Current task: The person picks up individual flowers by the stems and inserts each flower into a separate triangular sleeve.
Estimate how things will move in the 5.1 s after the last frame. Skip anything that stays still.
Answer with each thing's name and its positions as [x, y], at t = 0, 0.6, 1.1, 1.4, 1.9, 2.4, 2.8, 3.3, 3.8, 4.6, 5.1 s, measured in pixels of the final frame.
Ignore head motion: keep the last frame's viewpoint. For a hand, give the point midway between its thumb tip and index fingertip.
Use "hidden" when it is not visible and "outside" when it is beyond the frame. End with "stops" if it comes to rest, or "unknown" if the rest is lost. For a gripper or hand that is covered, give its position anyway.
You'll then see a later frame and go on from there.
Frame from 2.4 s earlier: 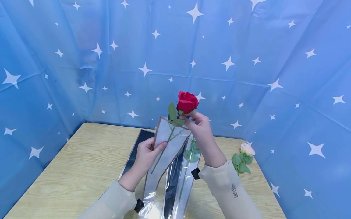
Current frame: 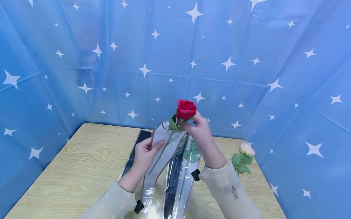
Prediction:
red rose: [174, 128] [175, 129] [171, 130] [171, 130] [169, 129] [168, 130] [166, 136] [165, 139] stops
left hand: [167, 143] [167, 142] [168, 142] [168, 142] [167, 141] [167, 140] [166, 139] [165, 138] [166, 138] [164, 134] [163, 133]
right hand: [183, 118] [185, 118] [181, 120] [179, 120] [196, 107] [184, 110] [181, 115] [177, 118] [177, 118] [189, 117] [179, 145]

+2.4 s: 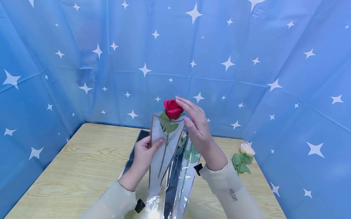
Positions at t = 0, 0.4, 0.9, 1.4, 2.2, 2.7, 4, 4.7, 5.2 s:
red rose: [168, 130] [166, 135] [165, 139] [166, 141] [165, 139] [164, 139] [186, 130] [173, 133] [169, 141]
white triangular flower sleeve: [161, 155] [161, 155] [161, 155] [161, 155] [162, 153] [162, 153] [179, 150] [170, 159] [167, 165]
left hand: [167, 139] [166, 139] [165, 138] [166, 138] [164, 134] [163, 133] [172, 173] [169, 176] [169, 180]
right hand: [184, 109] [181, 115] [177, 118] [178, 118] [189, 116] [180, 144] [199, 136] [185, 136] [181, 143]

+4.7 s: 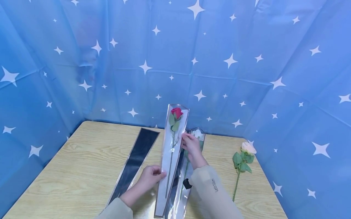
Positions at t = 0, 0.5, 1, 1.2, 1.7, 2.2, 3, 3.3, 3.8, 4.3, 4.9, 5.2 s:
red rose: [174, 132] [170, 140] [168, 145] [168, 147] [166, 146] stops
white triangular flower sleeve: [171, 158] [168, 164] [166, 167] [166, 167] [164, 167] [164, 167] [162, 169] stops
black triangular flower sleeve: [135, 159] [135, 159] [135, 159] [135, 159] [135, 159] [135, 159] [136, 159] [136, 159] [136, 159] [135, 162] [142, 154] [147, 154]
left hand: [170, 175] [169, 179] [164, 182] [164, 183] [164, 180] [162, 175] [138, 156] [137, 161] [134, 158] [136, 147] [149, 136] [154, 139]
right hand: [186, 135] [181, 142] [179, 146] [179, 148] [177, 149] [177, 150] [190, 156] [188, 156] [185, 156] [179, 152] [180, 142] [180, 138]

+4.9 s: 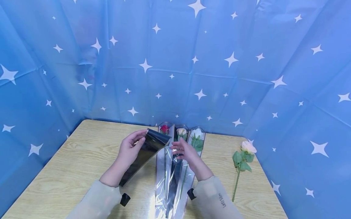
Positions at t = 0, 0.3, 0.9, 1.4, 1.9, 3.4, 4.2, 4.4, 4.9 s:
black triangular flower sleeve: [143, 155] [147, 155] [164, 146] [167, 138] [165, 140] [165, 141] [166, 142] [165, 141] [164, 140]
left hand: [149, 135] [154, 138] [160, 145] [165, 146] [163, 136] [164, 137] [167, 139] [166, 139] [164, 137]
right hand: [180, 141] [181, 137] [186, 124] [183, 124] [182, 125] [179, 127] stops

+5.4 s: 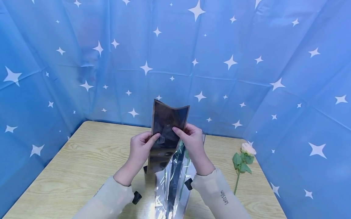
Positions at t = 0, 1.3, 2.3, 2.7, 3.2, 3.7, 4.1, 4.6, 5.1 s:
black triangular flower sleeve: [165, 141] [165, 142] [157, 143] stops
pale pink rose: [240, 167] [240, 167] [240, 167] [240, 167] [239, 166] [237, 165] [239, 155] [238, 138] [237, 130]
right hand: [179, 127] [177, 128] [206, 139] [232, 156] [242, 180] [243, 180] [243, 171] [239, 156] [236, 147]

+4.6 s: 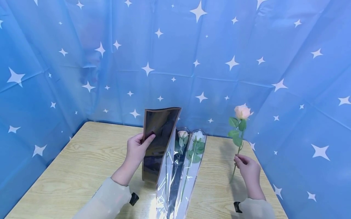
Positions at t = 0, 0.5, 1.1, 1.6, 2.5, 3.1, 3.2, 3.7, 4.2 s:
black triangular flower sleeve: [157, 146] [158, 146] [159, 147] [162, 149] [164, 149] [165, 149] [165, 149] [165, 147] [164, 146]
pale pink rose: [241, 139] [241, 132] [231, 115] [232, 96] [233, 60] [223, 60] [220, 62] [210, 69] [200, 77]
left hand: [158, 137] [159, 138] [161, 139] [164, 142] [167, 143] stops
right hand: [241, 157] [237, 148] [223, 135] [215, 116] [204, 85] [197, 88] [195, 90] [190, 95] [184, 103]

